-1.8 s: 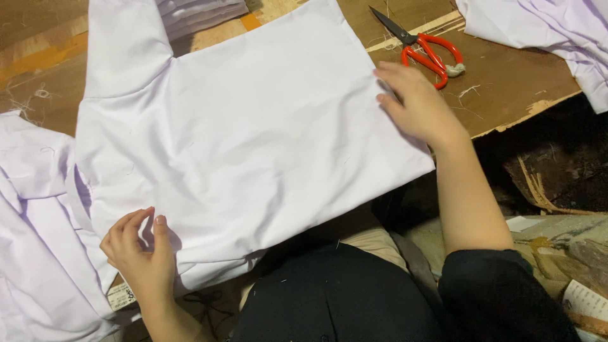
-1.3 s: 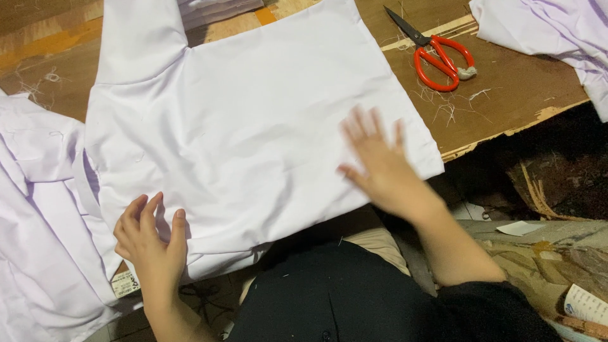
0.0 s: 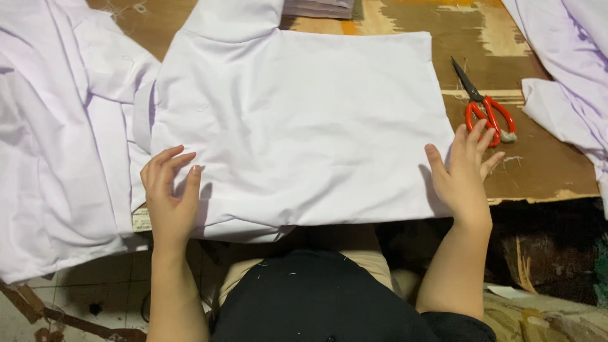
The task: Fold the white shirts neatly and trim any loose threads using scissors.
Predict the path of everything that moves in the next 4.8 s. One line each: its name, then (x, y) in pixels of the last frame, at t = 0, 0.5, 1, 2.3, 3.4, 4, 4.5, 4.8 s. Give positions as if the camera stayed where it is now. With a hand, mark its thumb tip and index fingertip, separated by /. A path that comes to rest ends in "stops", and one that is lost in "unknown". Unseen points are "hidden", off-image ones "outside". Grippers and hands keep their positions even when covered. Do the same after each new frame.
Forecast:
white short-sleeved shirt: (295, 128) (295, 128) (298, 131) (299, 125) (310, 124) (308, 125) (310, 122) (310, 120)
left hand: (197, 169)/(196, 156) (188, 115)/(168, 95) (172, 79)/(171, 83) (194, 114)/(167, 75) (187, 93)/(169, 71) (177, 89)/(170, 71) (171, 85)/(174, 71) (171, 84)/(173, 70)
right hand: (430, 145)/(463, 124) (229, 125)/(219, 113) (205, 105)/(207, 107) (258, 65)/(256, 64) (276, 98)/(277, 98) (272, 117)/(270, 115) (345, 26)/(343, 26) (394, 18)/(391, 13)

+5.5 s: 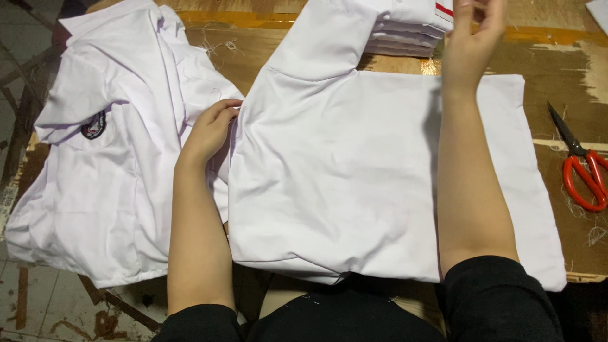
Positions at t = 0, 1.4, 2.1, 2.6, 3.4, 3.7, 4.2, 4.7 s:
left hand: (231, 113)/(246, 107) (243, 105)/(233, 119) (245, 109)/(241, 82) (236, 104)/(235, 83) (233, 218)/(228, 240) (228, 219)/(228, 226) (234, 235)/(230, 237) (251, 278)/(245, 264)
right hand: (466, 3)/outside (247, 54)/(238, 43) (256, 100)/(252, 94) (243, 86)/(233, 63) (513, 218)/(517, 215) (541, 257)/(565, 263) (563, 243)/(578, 251) (557, 270)/(567, 277)

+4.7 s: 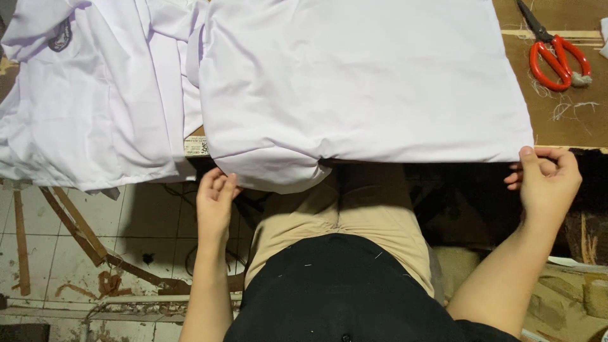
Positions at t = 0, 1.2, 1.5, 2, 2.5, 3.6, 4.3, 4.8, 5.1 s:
white short-sleeved shirt: (347, 74) (348, 36) (347, 41) (348, 41) (350, 48) (352, 40) (351, 38) (355, 47) (354, 47)
left hand: (233, 177)/(228, 169) (231, 35)/(254, 36) (221, 83)/(219, 74) (212, 97)/(206, 104) (227, 91)/(215, 106) (216, 69)/(208, 55) (218, 102)/(199, 87) (216, 108)/(214, 115) (222, 88)/(215, 99)
right hand: (526, 148)/(534, 153) (534, 84)/(531, 83) (512, 88)/(518, 87) (523, 96)/(525, 105) (511, 98)/(512, 104) (516, 79)/(520, 82) (527, 94)/(529, 97) (532, 99)/(535, 104) (525, 89)/(528, 93)

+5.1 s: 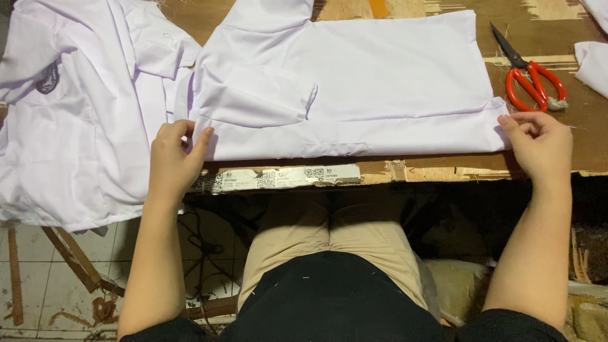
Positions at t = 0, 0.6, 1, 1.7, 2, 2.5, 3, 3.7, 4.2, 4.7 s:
left hand: (206, 130)/(200, 140) (203, 118)/(203, 128) (208, 120)/(198, 127) (336, 176)/(335, 142) (325, 171)/(322, 141) (256, 155)/(239, 136) (229, 125)/(201, 98) (208, 130)/(207, 141) (205, 137)/(201, 133) (199, 133)/(196, 144)
right hand: (504, 118)/(507, 121) (503, 106)/(506, 113) (496, 110)/(504, 114) (347, 170)/(334, 147) (354, 165)/(352, 139) (458, 124)/(486, 107) (303, 83)/(308, 72) (250, 37)/(258, 35) (255, 45)/(256, 40) (264, 46)/(257, 40)

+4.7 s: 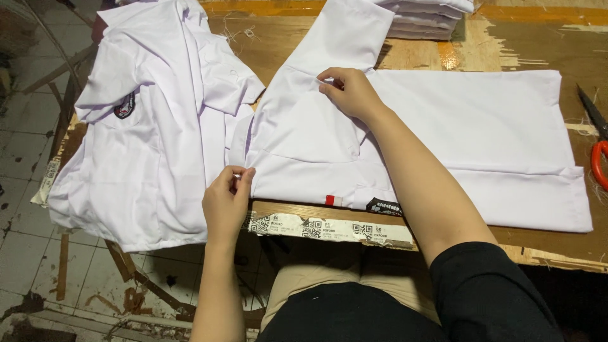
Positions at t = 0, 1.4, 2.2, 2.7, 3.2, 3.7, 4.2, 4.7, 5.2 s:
left hand: (251, 171)/(247, 180) (262, 187)/(257, 173) (210, 174)/(218, 167) (255, 186)/(252, 166) (322, 173)/(317, 143) (325, 169)/(313, 144) (311, 111)/(295, 103) (299, 117)/(311, 94) (269, 132)/(283, 128)
right hand: (323, 87)/(317, 80) (323, 87)/(318, 85) (324, 87)/(319, 83) (352, 102)/(367, 93) (354, 152)/(347, 147) (580, 58)/(574, 54) (476, 92)/(471, 83) (367, 140)/(368, 124) (374, 187)/(361, 177)

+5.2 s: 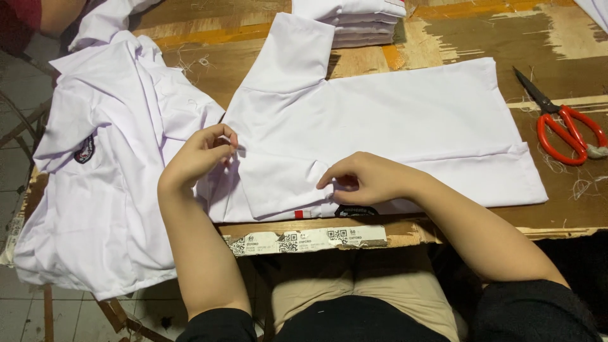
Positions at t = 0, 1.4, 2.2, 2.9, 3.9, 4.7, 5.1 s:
left hand: (229, 155)/(242, 149) (244, 154)/(245, 151) (300, 197)/(291, 165) (276, 175)/(259, 152) (256, 189)/(238, 163) (257, 92)/(236, 76) (250, 81)/(245, 83)
right hand: (337, 193)/(323, 185) (325, 158)/(324, 160) (306, 227)/(295, 175) (337, 199)/(331, 159) (499, 173)/(515, 144) (490, 81)/(493, 67) (483, 70)/(483, 58)

